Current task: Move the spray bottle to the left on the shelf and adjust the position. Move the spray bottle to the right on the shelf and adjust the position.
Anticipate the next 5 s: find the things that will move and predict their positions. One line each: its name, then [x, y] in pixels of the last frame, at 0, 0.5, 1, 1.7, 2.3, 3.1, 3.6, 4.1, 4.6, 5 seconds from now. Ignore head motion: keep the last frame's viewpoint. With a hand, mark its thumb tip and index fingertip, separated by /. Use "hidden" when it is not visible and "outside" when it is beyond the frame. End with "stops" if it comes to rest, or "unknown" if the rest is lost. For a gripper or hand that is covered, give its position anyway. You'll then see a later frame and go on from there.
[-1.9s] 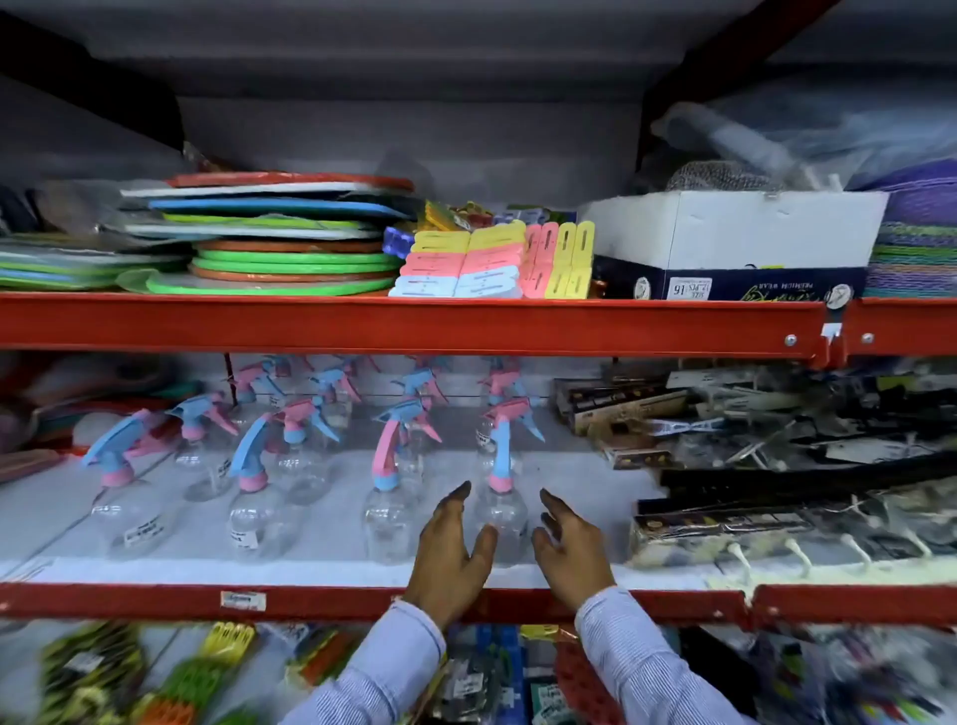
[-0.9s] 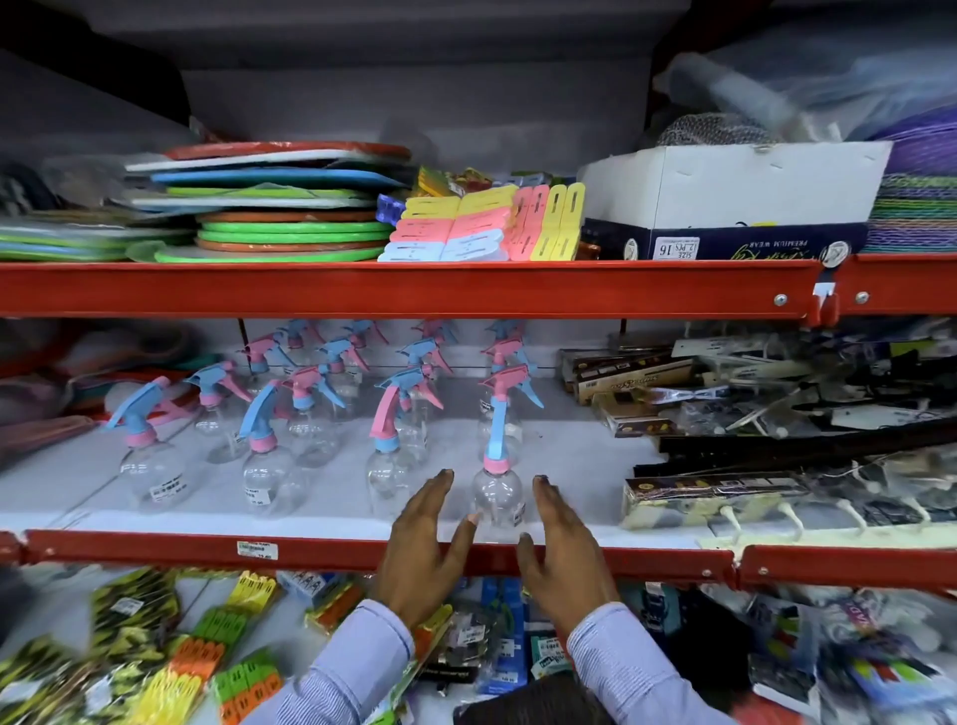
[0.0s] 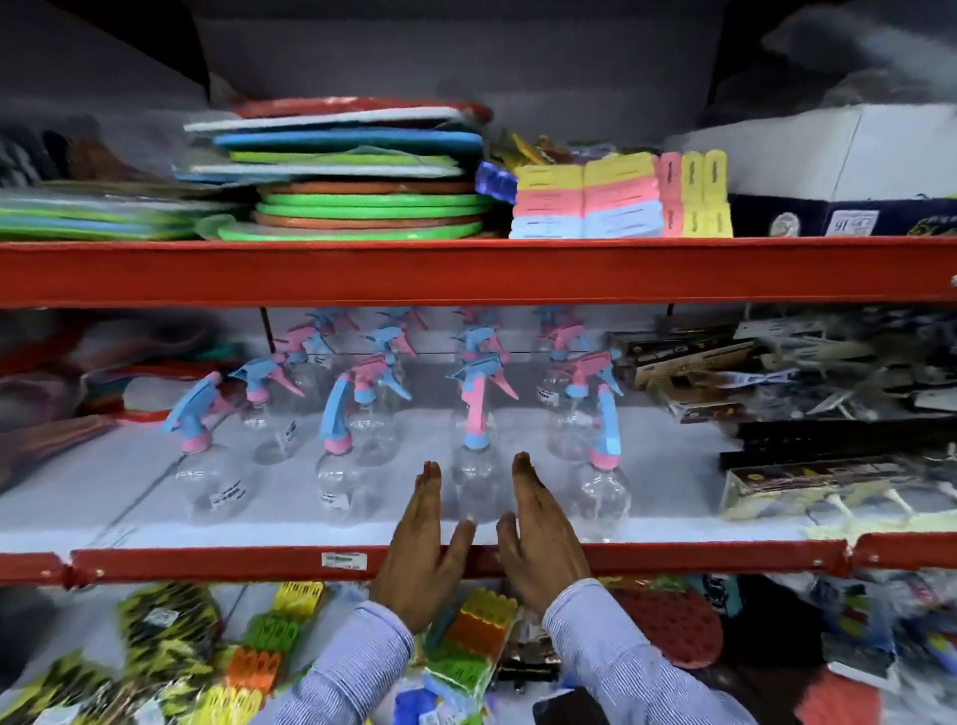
clear spray bottle with pink head and blue collar: [476, 451] [475, 457] [472, 473] stops
clear spray bottle with blue head and pink collar: [338, 454] [338, 454] [338, 454] [338, 454] [336, 456] [334, 474] stops
left hand: [472, 515]/[436, 460] [466, 501]/[451, 457] [466, 530]/[443, 474] [327, 563]/[288, 494] [323, 516]/[312, 460] [279, 571]/[263, 498] [156, 568]/[137, 504] [160, 512]/[170, 459] [139, 535]/[156, 472] [134, 538]/[153, 488]
right hand: [504, 509]/[518, 451] [508, 499]/[507, 459] [503, 531]/[508, 474] [371, 559]/[386, 486] [359, 507]/[379, 461] [330, 560]/[348, 487] [206, 564]/[218, 492] [220, 503]/[238, 454] [224, 531]/[248, 473] [234, 525]/[238, 476]

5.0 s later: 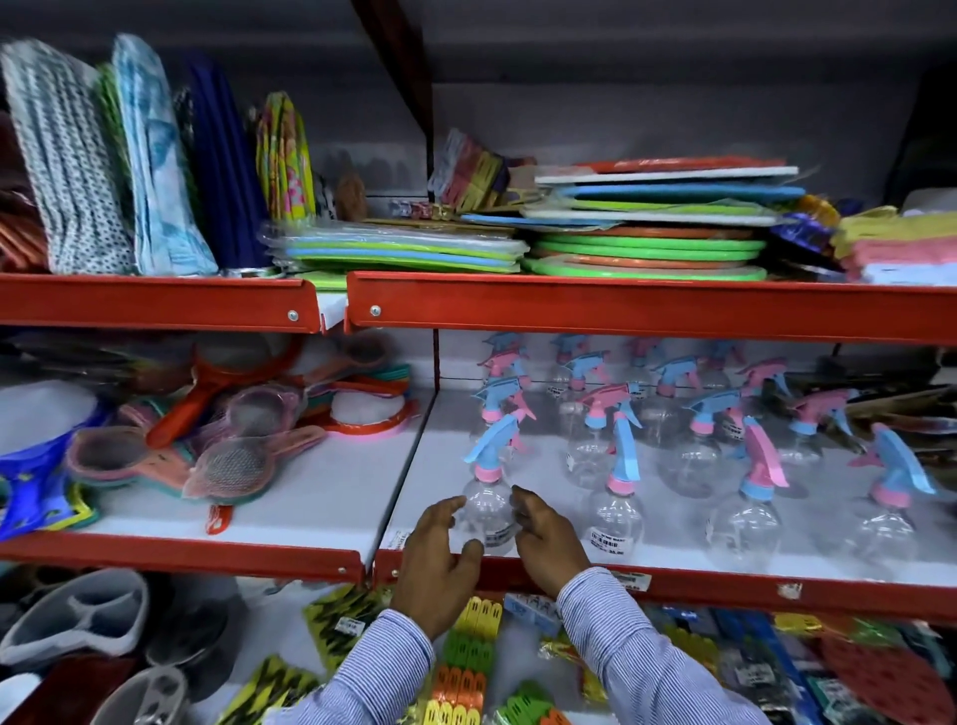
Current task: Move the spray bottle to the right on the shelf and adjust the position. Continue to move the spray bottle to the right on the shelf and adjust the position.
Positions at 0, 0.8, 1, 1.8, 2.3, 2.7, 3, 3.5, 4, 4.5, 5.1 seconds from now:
left hand: [475, 541]/[469, 496] [477, 538]/[466, 481] [475, 538]/[470, 480] [471, 543]/[473, 489] [621, 562]/[603, 519] [637, 558]/[614, 508] [623, 545]/[577, 485] [621, 554]/[609, 495] [620, 552]/[608, 493] [695, 589]/[698, 544] [782, 573]/[757, 528]
right hand: [525, 537]/[511, 490] [527, 549]/[518, 503] [527, 549]/[517, 503] [574, 568]/[553, 522] [653, 547]/[646, 491] [662, 551]/[636, 499] [656, 553]/[644, 505] [657, 561]/[636, 514] [656, 560]/[639, 510] [794, 578]/[790, 567] [794, 561]/[760, 503]

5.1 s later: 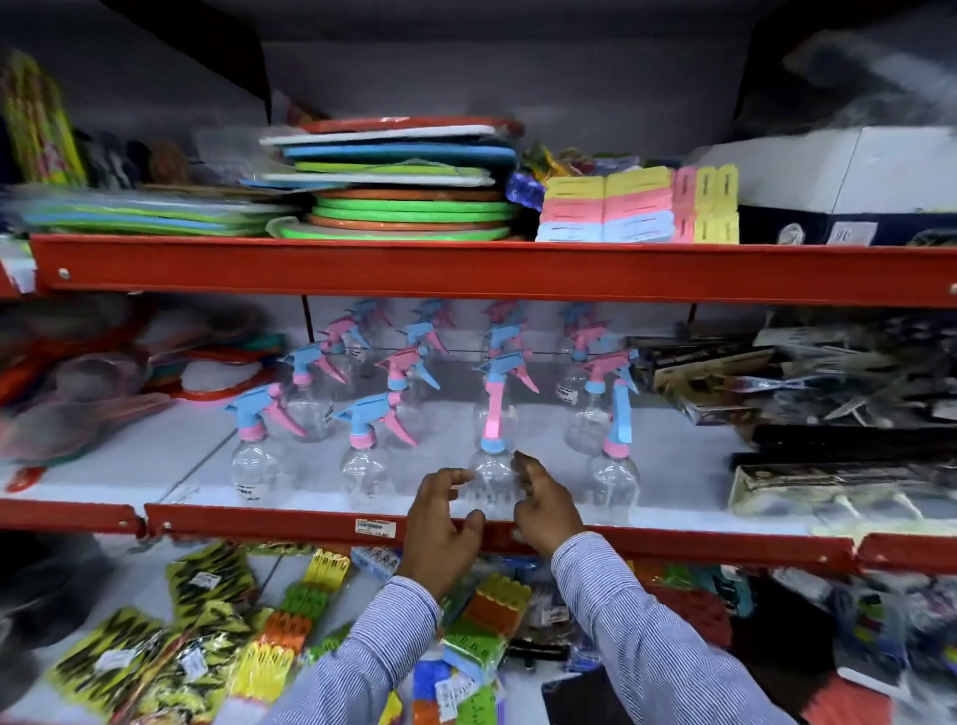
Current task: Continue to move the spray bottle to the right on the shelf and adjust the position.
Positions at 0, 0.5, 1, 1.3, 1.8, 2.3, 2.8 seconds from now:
left hand: [477, 516]/[473, 477] [470, 500]/[456, 451] [470, 506]/[463, 459] [469, 508]/[463, 458] [488, 513]/[500, 480] [610, 521]/[593, 480] [613, 508]/[589, 469]
right hand: [525, 507]/[515, 456] [527, 516]/[521, 473] [528, 518]/[516, 477] [529, 519]/[517, 477] [601, 543]/[577, 520] [652, 506]/[643, 468] [658, 515]/[640, 484]

